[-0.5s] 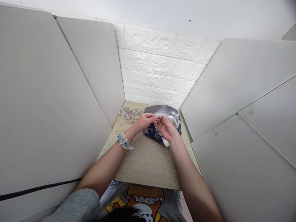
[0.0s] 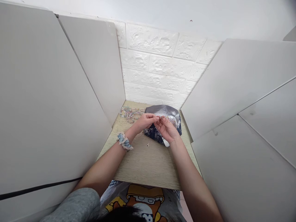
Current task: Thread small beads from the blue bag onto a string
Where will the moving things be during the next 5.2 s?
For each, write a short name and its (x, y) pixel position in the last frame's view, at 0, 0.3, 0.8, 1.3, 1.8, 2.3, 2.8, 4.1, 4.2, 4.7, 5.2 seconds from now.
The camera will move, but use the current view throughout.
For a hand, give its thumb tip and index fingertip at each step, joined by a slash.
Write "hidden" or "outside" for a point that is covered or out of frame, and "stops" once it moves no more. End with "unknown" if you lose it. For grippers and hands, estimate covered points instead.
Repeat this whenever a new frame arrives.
thin beading string: (158, 118) (159, 118) (159, 118) (159, 118) (158, 118) (158, 118) (161, 118) (144, 111) (144, 112) (148, 110) (161, 120)
left hand: (160, 118)/(157, 123) (161, 119)/(158, 123) (161, 119)/(157, 123) (161, 119)/(157, 123) (160, 118)/(157, 124) (159, 118)/(160, 123) (158, 119)/(155, 124) (139, 106)/(141, 109) (139, 105)/(140, 111) (146, 109)/(147, 111) (163, 122)/(162, 126)
right hand: (163, 118)/(162, 117) (161, 119)/(161, 118) (161, 119)/(161, 118) (161, 119)/(161, 118) (159, 120)/(159, 119) (158, 120)/(160, 121) (191, 112)/(190, 115) (200, 115)/(199, 116) (199, 114)/(198, 116) (175, 115)/(174, 117) (162, 121)/(160, 122)

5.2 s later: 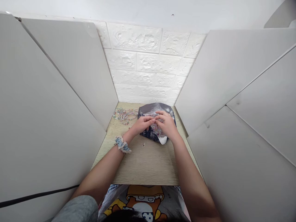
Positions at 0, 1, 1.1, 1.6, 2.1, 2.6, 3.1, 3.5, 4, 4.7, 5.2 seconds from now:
thin beading string: (154, 119) (153, 120) (153, 120) (153, 119) (153, 119) (153, 119) (153, 119) (152, 118) (152, 118) (149, 114) (144, 111)
left hand: (156, 120)/(156, 124) (154, 120)/(154, 125) (154, 120)/(154, 125) (154, 120)/(154, 125) (155, 119)/(152, 125) (154, 119)/(152, 124) (153, 119)/(151, 124) (153, 119)/(151, 125) (153, 118)/(152, 124) (149, 113)/(150, 118) (143, 110)/(144, 114)
right hand: (155, 119)/(153, 121) (159, 128)/(157, 129) (159, 128)/(157, 129) (158, 123)/(156, 124) (155, 118)/(155, 118) (155, 118)/(156, 118) (155, 118)/(156, 117) (153, 118)/(155, 118) (152, 120)/(154, 122) (161, 122)/(160, 124) (161, 125)/(159, 128)

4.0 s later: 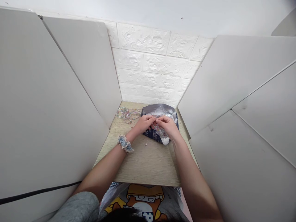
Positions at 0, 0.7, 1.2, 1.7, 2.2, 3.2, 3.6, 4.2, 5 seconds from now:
thin beading string: (156, 118) (153, 114) (148, 111) (151, 114) (155, 117) stops
left hand: (157, 118)/(155, 124) (153, 113)/(153, 118) (147, 110)/(148, 113) (152, 114)/(152, 117) (156, 118)/(155, 123) (157, 118)/(158, 123) (157, 118)/(158, 122) (157, 117)/(153, 125) (159, 118)/(157, 122)
right hand: (156, 120)/(157, 122) (164, 123)/(162, 124) (163, 126)/(161, 128) (162, 127)/(160, 128) (161, 118)/(159, 120) (159, 116)/(159, 116) (159, 116)/(159, 116) (157, 119)/(157, 118) (161, 117)/(159, 118)

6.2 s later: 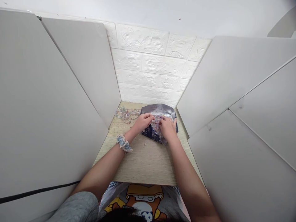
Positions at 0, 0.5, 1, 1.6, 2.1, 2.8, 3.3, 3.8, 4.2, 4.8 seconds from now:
thin beading string: (154, 116) (153, 116) (152, 115) (146, 110) (133, 104) (140, 108) (150, 115) (151, 118) stops
left hand: (154, 117)/(154, 121) (154, 118)/(155, 121) (153, 116)/(153, 119) (145, 110)/(147, 113) (132, 103)/(132, 105) (139, 106)/(139, 109) (151, 115)/(152, 119) (151, 120)/(150, 124) (153, 121)/(153, 125) (153, 119)/(153, 123)
right hand: (162, 124)/(159, 124) (160, 125)/(158, 124) (162, 125)/(159, 126) (160, 122)/(156, 121) (155, 125)/(154, 125) (161, 126)/(157, 125) (153, 123)/(151, 123) (158, 126)/(156, 125) (158, 127)/(156, 127) (159, 128)/(156, 126)

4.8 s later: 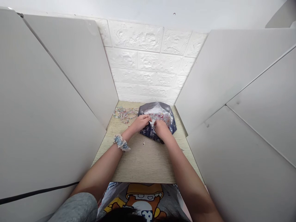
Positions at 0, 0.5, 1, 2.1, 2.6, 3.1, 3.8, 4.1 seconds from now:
right hand: (157, 127)/(154, 125) (155, 116)/(158, 114) (155, 115)/(158, 114) (155, 116)/(158, 114) (154, 116)/(158, 114) (154, 117)/(157, 113) (153, 116)/(155, 109) (162, 116)/(159, 114)

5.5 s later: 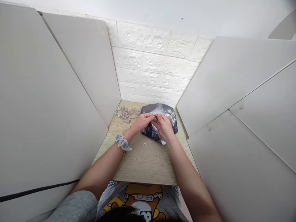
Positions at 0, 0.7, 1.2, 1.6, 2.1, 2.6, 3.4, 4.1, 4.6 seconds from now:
right hand: (158, 114)/(157, 116) (155, 116)/(155, 115) (154, 117)/(155, 116) (155, 116)/(155, 116) (155, 117)/(155, 116) (155, 117)/(155, 116) (155, 117)/(155, 116) (153, 119)/(153, 119) (154, 119)/(152, 121)

